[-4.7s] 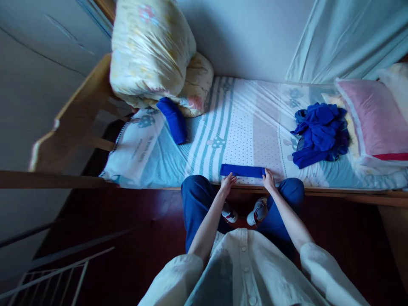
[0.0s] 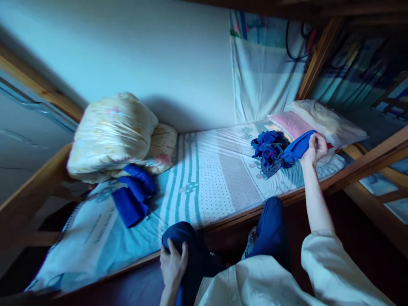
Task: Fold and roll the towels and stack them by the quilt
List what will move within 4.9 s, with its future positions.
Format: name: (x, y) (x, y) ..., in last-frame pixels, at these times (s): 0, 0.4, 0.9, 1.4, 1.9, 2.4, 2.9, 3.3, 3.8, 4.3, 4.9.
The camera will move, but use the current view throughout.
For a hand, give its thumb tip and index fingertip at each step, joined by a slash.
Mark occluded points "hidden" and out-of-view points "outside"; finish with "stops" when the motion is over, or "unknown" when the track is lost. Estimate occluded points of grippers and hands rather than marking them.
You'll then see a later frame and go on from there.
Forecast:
blue towel: (298, 147) (273, 209) (250, 230) (245, 235) (237, 231) (210, 237) (205, 232) (206, 232) (219, 237) (210, 175) (216, 187)
left hand: (184, 242)/(175, 237) (249, 231)/(228, 204) (237, 238)/(236, 244) (238, 245)/(240, 240) (186, 252)/(197, 248) (86, 276)/(88, 280) outside/(20, 296) outside (60, 288)/(74, 278) (106, 196)/(112, 194) (158, 219)/(164, 218)
right hand: (313, 133)/(311, 133) (253, 200)/(253, 205) (248, 249)/(249, 224) (237, 247)/(239, 227) (260, 236)/(251, 233) (296, 223)/(284, 216) (291, 197)/(283, 197) (295, 198)/(289, 198) (284, 190)/(284, 192) (265, 149)/(261, 148) (260, 178)/(256, 177)

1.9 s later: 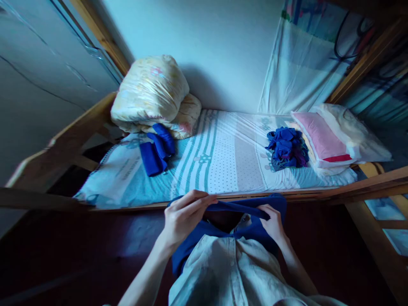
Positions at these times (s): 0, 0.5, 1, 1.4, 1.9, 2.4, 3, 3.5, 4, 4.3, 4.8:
blue towel: (237, 207) (213, 205) (210, 199) (210, 200) (218, 208) (223, 153) (224, 166) (226, 176) (225, 179) stops
left hand: (210, 198)/(219, 199) (144, 187)/(148, 189) (75, 194)/(98, 187) (70, 216)/(88, 211) (109, 198)/(116, 195) (144, 142)/(148, 142) (174, 177)/(178, 178) (170, 192)/(175, 194) (208, 178)/(205, 173) stops
right hand: (260, 214)/(254, 209) (294, 215)/(284, 206) (297, 191)/(289, 189) (300, 193)/(294, 192) (292, 184)/(291, 186) (284, 142)/(280, 140) (269, 169)/(265, 167) (270, 182)/(266, 181) (256, 180)/(255, 174) (210, 177)/(209, 170) (229, 174)/(228, 169)

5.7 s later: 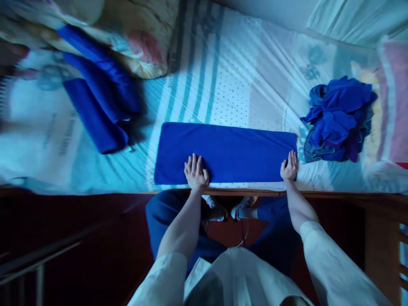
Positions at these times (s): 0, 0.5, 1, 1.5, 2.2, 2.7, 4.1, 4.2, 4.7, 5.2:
left hand: (205, 168)/(201, 156) (203, 168)/(200, 156) (251, 168)/(253, 155) (246, 162)/(252, 151) (167, 157)/(166, 146) (231, 155)/(232, 143) (208, 156)/(207, 144) stops
right hand: (285, 160)/(289, 151) (284, 161)/(288, 151) (284, 161)/(288, 151) (283, 161)/(287, 150) (283, 161)/(288, 150) (284, 160)/(288, 151) (285, 162)/(287, 150) (285, 161)/(288, 150) (272, 155)/(275, 146) (201, 149)/(196, 141)

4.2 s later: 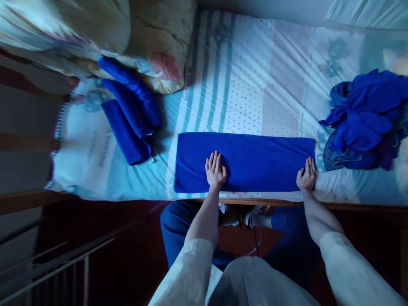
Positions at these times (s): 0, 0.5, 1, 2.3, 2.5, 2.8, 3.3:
right hand: (302, 169)/(305, 157) (288, 164)/(291, 153) (215, 158)/(211, 149) (300, 144)/(301, 133) (304, 142)/(307, 132) (305, 142)/(309, 131) (279, 158)/(280, 152)

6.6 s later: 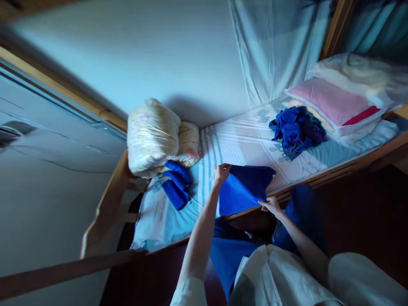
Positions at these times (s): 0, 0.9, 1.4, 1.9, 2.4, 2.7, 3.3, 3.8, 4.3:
blue towel: (244, 187) (245, 174) (244, 179) (256, 196) (247, 188) (232, 155) (246, 176) stops
left hand: (231, 165)/(231, 166) (198, 163)/(195, 157) (197, 176)/(194, 172) (207, 196)/(207, 191) (212, 172)/(208, 176) (201, 156)/(199, 157) (233, 202)/(234, 199) (235, 203)/(234, 200) (234, 204)/(233, 204)
right hand: (257, 201)/(261, 206) (279, 155)/(278, 147) (279, 164)/(278, 154) (288, 179)/(285, 171) (264, 157)/(264, 155) (255, 142)/(254, 141) (269, 189)/(268, 189) stops

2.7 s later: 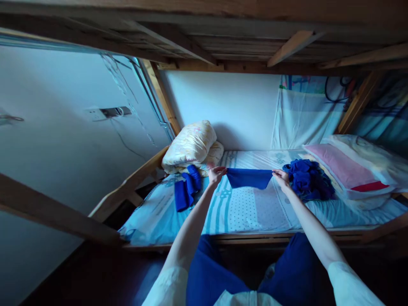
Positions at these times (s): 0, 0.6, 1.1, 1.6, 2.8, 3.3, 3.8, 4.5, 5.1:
blue towel: (249, 178) (249, 204) (250, 206) (250, 207) (250, 208) (249, 209) stops
left hand: (228, 169)/(225, 169) (231, 225)/(232, 222) (231, 227)/(230, 225) (230, 227)/(229, 228) (235, 208)/(235, 210) (235, 194)/(235, 195) (234, 192)/(234, 191) stops
right hand: (272, 173)/(271, 172) (269, 226)/(267, 225) (270, 226)/(268, 224) (272, 226)/(269, 226) (265, 211)/(264, 210) (263, 198)/(262, 198) (262, 192)/(261, 192) (262, 190)/(261, 189) (261, 190)/(262, 188)

